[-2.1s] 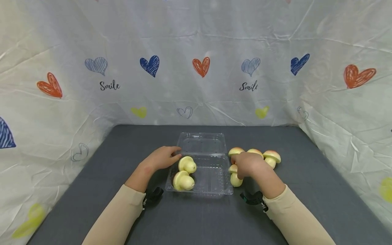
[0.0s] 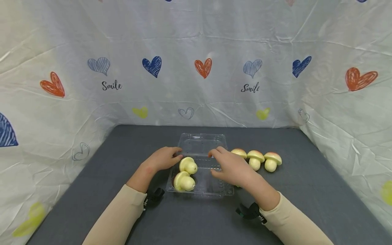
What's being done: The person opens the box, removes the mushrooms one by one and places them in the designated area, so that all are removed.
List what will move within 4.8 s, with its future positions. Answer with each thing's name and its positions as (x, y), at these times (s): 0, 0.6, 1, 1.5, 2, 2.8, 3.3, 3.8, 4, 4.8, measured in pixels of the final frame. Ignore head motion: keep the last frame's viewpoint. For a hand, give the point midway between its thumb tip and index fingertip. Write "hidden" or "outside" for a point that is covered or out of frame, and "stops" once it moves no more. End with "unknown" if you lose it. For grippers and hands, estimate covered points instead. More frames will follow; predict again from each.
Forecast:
yellow toy mushroom with reddish cap: (189, 166) (189, 166) (189, 166) (187, 167) (189, 170) (202, 173) (213, 172) (221, 166) (222, 174) (196, 168)
right hand: (208, 166) (198, 169) (197, 172) (196, 173) (192, 172) (197, 175) (205, 169) (214, 162) (217, 162) (198, 173)

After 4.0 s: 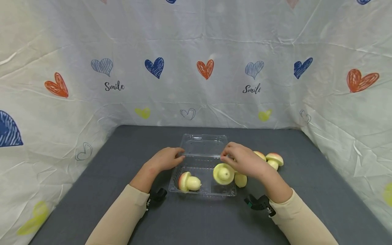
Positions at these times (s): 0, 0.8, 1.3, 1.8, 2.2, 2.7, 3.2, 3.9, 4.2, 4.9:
yellow toy mushroom with reddish cap: (224, 174) (198, 168) (202, 174) (212, 178) (215, 177) (219, 173) (230, 170) (246, 170) (250, 172) (258, 174)
right hand: (219, 162) (200, 173) (202, 177) (211, 172) (214, 174) (220, 171) (229, 165) (247, 168) (249, 169) (262, 173)

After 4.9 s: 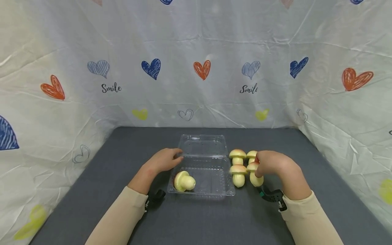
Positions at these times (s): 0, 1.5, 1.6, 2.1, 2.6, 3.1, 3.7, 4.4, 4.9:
yellow toy mushroom with reddish cap: (184, 182) (184, 182) (184, 182) (184, 182) (182, 182) (192, 188) (199, 185) (210, 174) (227, 168)
right hand: (260, 172) (240, 156) (232, 155) (198, 170) (180, 183) (187, 183) (195, 183) (206, 173) (224, 167)

